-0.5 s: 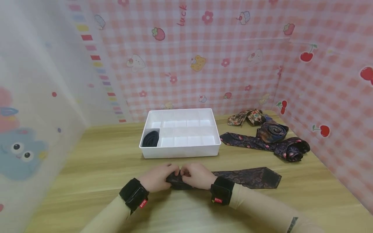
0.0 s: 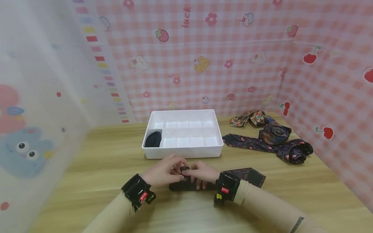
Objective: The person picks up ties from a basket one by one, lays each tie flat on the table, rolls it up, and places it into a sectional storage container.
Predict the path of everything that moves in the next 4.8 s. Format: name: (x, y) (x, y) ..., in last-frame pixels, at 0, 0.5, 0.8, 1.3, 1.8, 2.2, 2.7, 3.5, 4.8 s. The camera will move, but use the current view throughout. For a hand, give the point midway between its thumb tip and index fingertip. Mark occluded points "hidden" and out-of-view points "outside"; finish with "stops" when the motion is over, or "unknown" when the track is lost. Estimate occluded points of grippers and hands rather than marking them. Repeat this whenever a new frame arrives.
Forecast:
dark paisley tie: (188, 183) (186, 181) (181, 182) (194, 186) (199, 187) (192, 176) (190, 174) (191, 176) (195, 174)
left hand: (184, 169) (180, 178) (176, 174) (192, 170) (197, 182) (188, 170) (186, 169) (189, 172) (195, 162)
right hand: (185, 172) (188, 172) (182, 173) (195, 175) (203, 178) (195, 167) (197, 168) (197, 180) (201, 171)

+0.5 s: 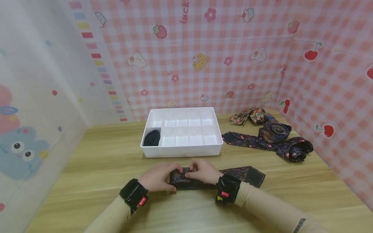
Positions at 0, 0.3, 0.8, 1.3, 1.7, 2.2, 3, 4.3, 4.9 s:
dark paisley tie: (185, 181) (181, 181) (193, 185) (198, 186) (191, 175) (189, 173) (190, 175) (194, 174) (201, 175)
left hand: (179, 177) (175, 173) (191, 169) (196, 182) (187, 169) (185, 168) (188, 171) (194, 161) (199, 164)
right hand: (187, 172) (181, 173) (195, 175) (202, 177) (194, 166) (196, 167) (196, 179) (201, 170) (207, 166)

